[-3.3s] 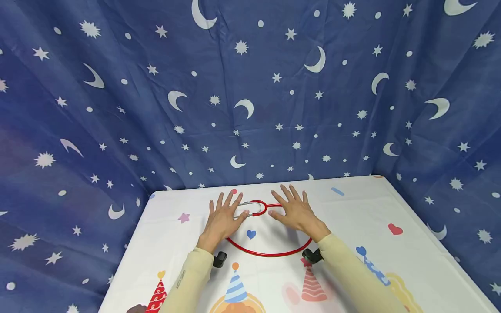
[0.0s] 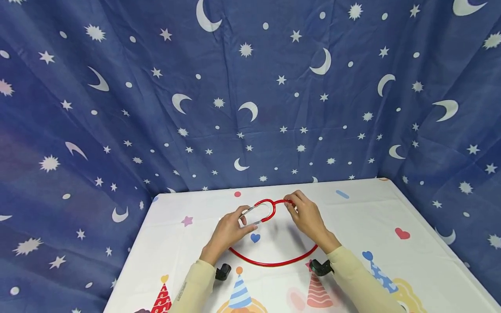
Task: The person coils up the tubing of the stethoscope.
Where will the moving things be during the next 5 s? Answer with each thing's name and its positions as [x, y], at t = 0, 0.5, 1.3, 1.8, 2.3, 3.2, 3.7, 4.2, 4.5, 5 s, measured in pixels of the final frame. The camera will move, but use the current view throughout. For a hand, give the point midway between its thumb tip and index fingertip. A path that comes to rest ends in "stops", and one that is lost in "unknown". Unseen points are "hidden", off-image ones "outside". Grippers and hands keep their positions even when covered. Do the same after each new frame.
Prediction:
red stethoscope: [274, 205] [269, 210] [276, 223] [283, 228] [287, 232] [282, 228] [263, 217] [259, 215] [259, 215] [247, 208]
left hand: [252, 218] [245, 220] [249, 230] [258, 236] [262, 239] [262, 233] [246, 218] [245, 215] [244, 214] [232, 207]
right hand: [283, 203] [288, 210] [292, 204] [278, 202] [271, 205] [271, 221] [268, 232] [267, 237] [267, 238] [276, 233]

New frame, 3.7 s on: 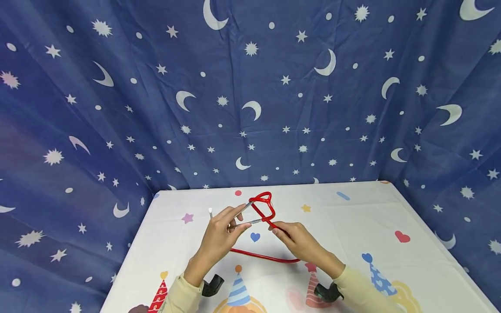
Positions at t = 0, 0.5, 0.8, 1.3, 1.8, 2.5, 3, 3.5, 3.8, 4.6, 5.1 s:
red stethoscope: [265, 217] [261, 214] [261, 214] [249, 207] [247, 206] [265, 217] [274, 222] [279, 228] [281, 230] [269, 212] [266, 208]
left hand: [248, 217] [246, 214] [245, 213] [233, 206] [232, 206] [248, 219] [259, 227] [265, 233] [267, 235] [257, 220] [253, 217]
right hand: [269, 231] [268, 236] [268, 237] [277, 233] [284, 218] [277, 207] [275, 201] [273, 200] [275, 202] [277, 210] [275, 218]

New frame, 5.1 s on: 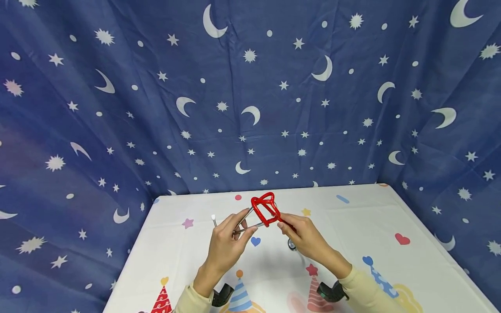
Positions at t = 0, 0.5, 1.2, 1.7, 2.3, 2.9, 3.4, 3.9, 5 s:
red stethoscope: [265, 211] [261, 210] [258, 210] [248, 206] [252, 210] [270, 225] [276, 233] [281, 241] [267, 227]
left hand: [253, 220] [249, 218] [248, 218] [238, 212] [242, 217] [256, 231] [263, 238] [267, 247] [254, 233]
right hand: [275, 221] [271, 228] [270, 239] [275, 242] [279, 238] [282, 227] [279, 219] [282, 224] [272, 233]

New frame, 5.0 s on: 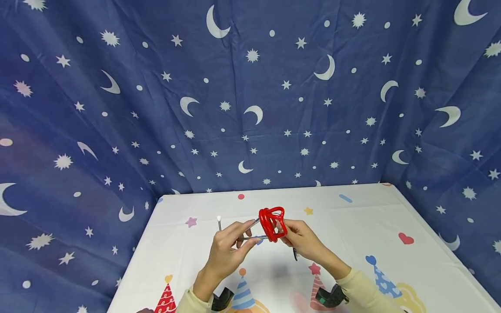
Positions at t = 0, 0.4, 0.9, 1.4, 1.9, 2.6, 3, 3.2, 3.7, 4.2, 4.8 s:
red stethoscope: [270, 225] [252, 209] [247, 206] [246, 206] [248, 208] [251, 209] [255, 211] [257, 212] [261, 214] [267, 216] [269, 217]
left hand: [256, 231] [240, 218] [237, 216] [236, 215] [237, 217] [241, 217] [244, 219] [246, 220] [249, 221] [254, 223] [258, 224]
right hand: [275, 232] [267, 232] [267, 242] [269, 239] [272, 246] [269, 246] [272, 242] [274, 241] [279, 238] [283, 235] [283, 235]

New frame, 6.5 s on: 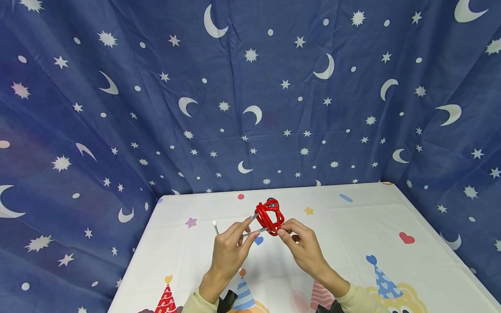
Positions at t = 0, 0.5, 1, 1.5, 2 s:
right hand: [276, 232] [284, 222] [280, 217] stops

